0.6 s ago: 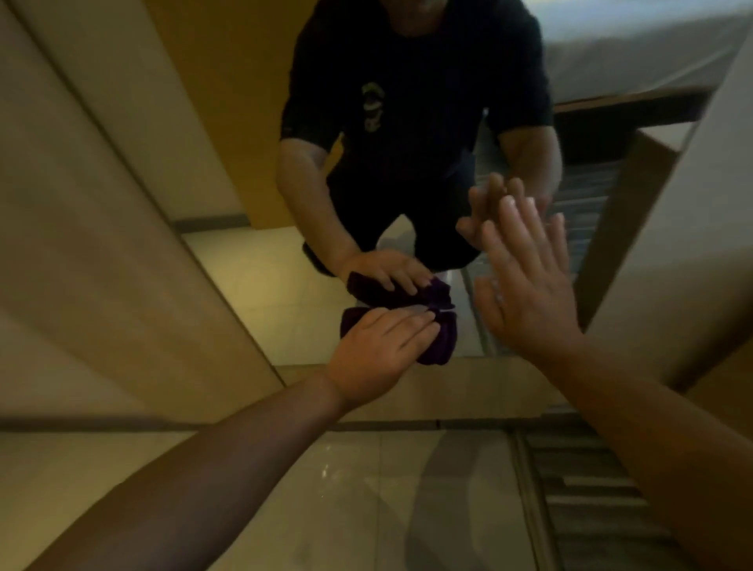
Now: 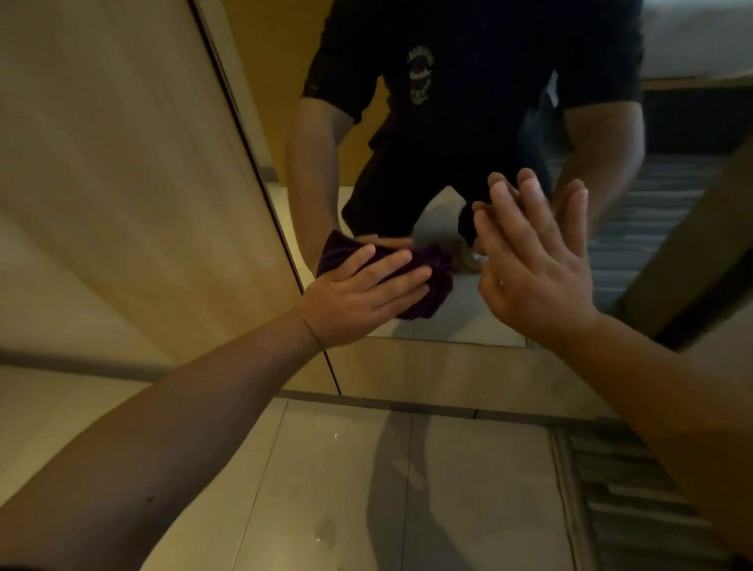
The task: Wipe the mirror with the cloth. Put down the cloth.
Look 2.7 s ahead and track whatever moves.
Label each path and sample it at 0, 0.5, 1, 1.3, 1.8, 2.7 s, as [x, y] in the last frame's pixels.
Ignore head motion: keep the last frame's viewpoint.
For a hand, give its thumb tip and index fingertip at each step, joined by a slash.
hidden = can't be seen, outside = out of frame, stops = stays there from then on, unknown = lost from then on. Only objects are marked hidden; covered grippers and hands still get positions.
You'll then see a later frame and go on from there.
purple cloth: [394, 286] [363, 342] [394, 342] hidden hidden hidden
left hand: [395, 291]/[420, 269] [353, 360]/[383, 341] [404, 304]/[435, 254] unknown
right hand: [497, 245]/[486, 198] [495, 248]/[485, 197] [474, 322]/[487, 220] unknown

